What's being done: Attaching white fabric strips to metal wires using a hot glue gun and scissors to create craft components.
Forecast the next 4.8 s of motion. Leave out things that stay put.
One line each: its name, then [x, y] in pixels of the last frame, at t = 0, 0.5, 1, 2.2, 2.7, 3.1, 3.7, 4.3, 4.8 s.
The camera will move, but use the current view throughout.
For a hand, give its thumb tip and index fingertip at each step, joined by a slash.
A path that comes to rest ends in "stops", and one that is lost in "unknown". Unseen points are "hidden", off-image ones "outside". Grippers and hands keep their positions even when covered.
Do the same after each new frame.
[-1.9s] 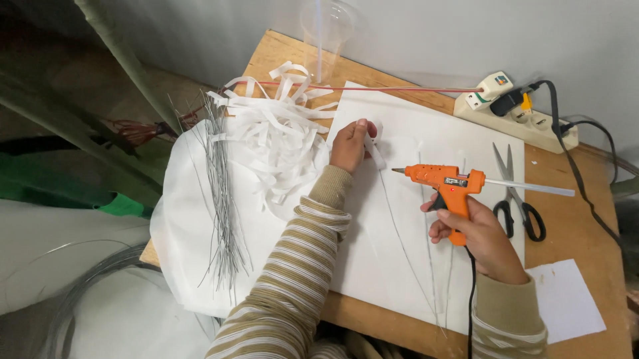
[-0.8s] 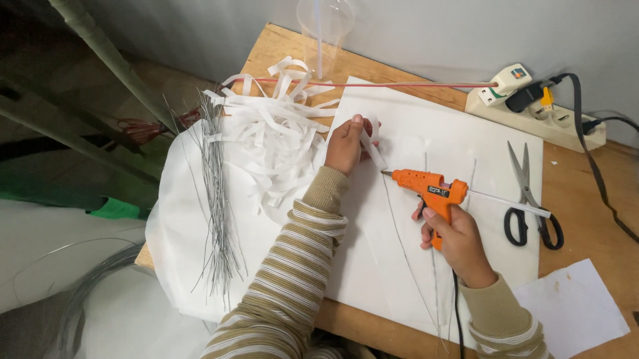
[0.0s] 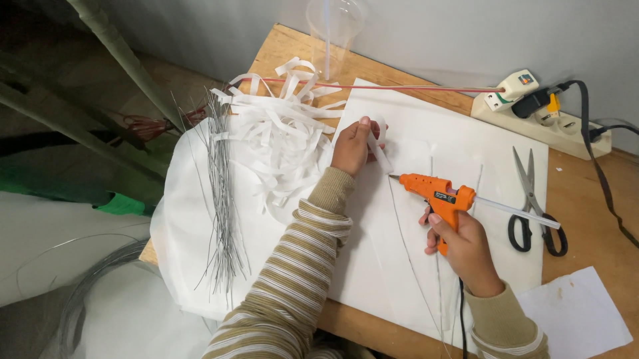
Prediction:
right hand: [430, 213]/[424, 217] [430, 215]/[424, 225] [429, 214]/[422, 223] [430, 218]/[425, 228] [430, 217]/[425, 231] [432, 220]/[429, 235] [431, 219]/[432, 243] [430, 219]/[434, 247] [436, 225]/[436, 243]

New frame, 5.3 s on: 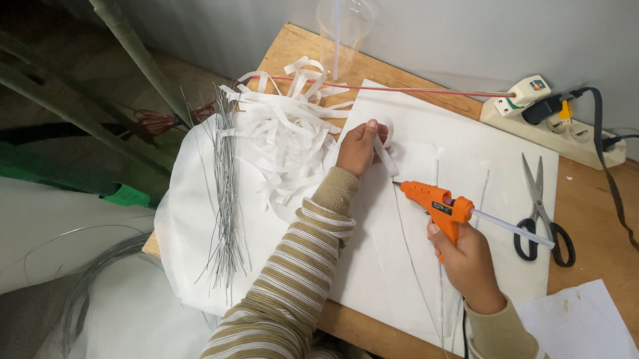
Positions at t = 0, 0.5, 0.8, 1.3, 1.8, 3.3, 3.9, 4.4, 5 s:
right hand: [434, 226]/[432, 240] [435, 226]/[434, 241] [431, 223]/[430, 233] [434, 227]/[434, 244] [437, 231]/[440, 250] [436, 230]/[436, 246] [435, 231]/[438, 247] [441, 236]/[432, 237] [441, 234]/[443, 252]

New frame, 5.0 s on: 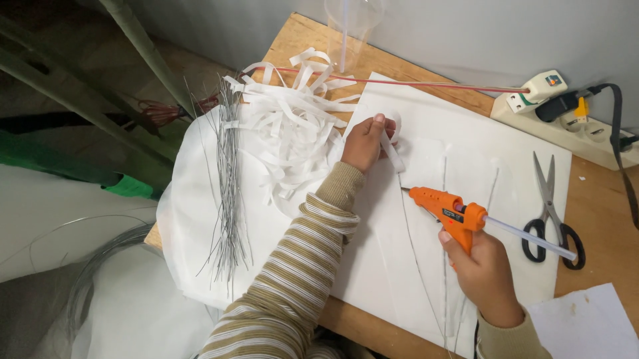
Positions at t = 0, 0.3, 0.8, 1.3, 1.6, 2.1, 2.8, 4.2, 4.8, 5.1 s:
orange hot glue gun: [452, 211] [450, 213] [452, 214] [454, 216] [453, 217] [454, 218] [456, 222] [603, 338] [603, 345] [603, 345]
white fabric strip: [387, 144] [387, 144] [387, 143] [387, 144] [386, 143] [386, 144] [386, 144] [399, 141] [415, 148] [426, 166]
left hand: [380, 115]/[395, 129] [380, 115]/[395, 129] [380, 115]/[395, 129] [380, 115]/[395, 129] [380, 115]/[394, 129] [379, 115]/[394, 129] [379, 115]/[394, 129] [395, 118]/[409, 130] [426, 137]/[436, 142] [428, 161]/[435, 137]
right hand: [448, 233]/[448, 252] [445, 234]/[454, 258] [447, 235]/[457, 262] [449, 237]/[460, 263] [449, 238]/[466, 267] [450, 240]/[467, 268] [452, 243]/[469, 273] outside [419, 189]/[429, 154] [427, 174]/[423, 169]

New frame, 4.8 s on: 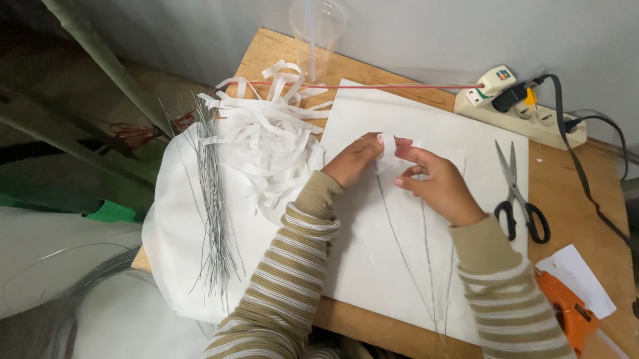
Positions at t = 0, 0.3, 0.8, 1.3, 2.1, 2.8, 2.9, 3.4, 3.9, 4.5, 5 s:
white fabric strip: [386, 146] [399, 161] [388, 194] [387, 199] [390, 217] [393, 228] stops
left hand: [395, 135]/[405, 139] [399, 157]/[404, 134] [373, 162]/[379, 158] [372, 166]/[374, 161] [367, 164]/[373, 157] [383, 204]/[380, 142] [384, 207]/[379, 142] [383, 204]/[377, 140] [385, 209]/[378, 139] stops
right hand: [395, 183]/[401, 150] [401, 169]/[397, 164] [406, 206]/[398, 196] [400, 203]/[392, 192] [393, 237]/[393, 233] [417, 194]/[391, 177] [410, 187]/[386, 169] [403, 197]/[384, 189] [411, 200]/[384, 193] [416, 193]/[395, 152] [403, 200]/[377, 183]

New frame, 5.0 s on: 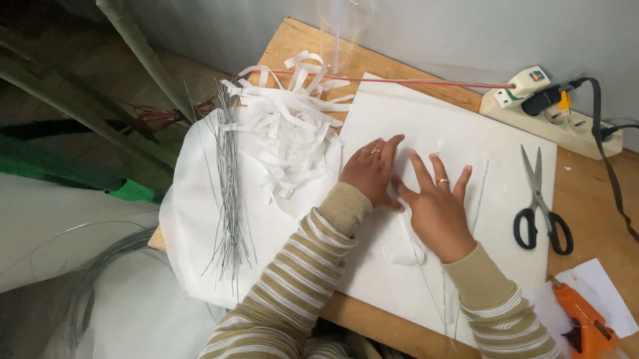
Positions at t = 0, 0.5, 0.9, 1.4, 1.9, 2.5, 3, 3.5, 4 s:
right hand: [420, 202]/[394, 183] [421, 200]/[395, 183] [417, 187]/[393, 172] [423, 210]/[393, 183] [424, 227]/[395, 202] [421, 194]/[397, 178] [422, 215]/[395, 186] [422, 207]/[395, 181] [421, 201]/[396, 173]

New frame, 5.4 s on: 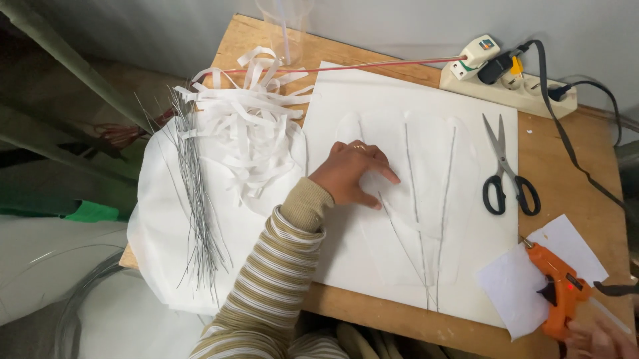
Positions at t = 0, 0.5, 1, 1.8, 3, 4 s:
orange hot glue gun: hidden [562, 276] [587, 290] [429, 190] [411, 191] [410, 196]
white fabric strip: [384, 191] [404, 195] [374, 135] [362, 142] stops
left hand: [377, 208]/[395, 184] [385, 184]/[389, 184] [370, 143]/[364, 145] [356, 135]/[356, 141] stops

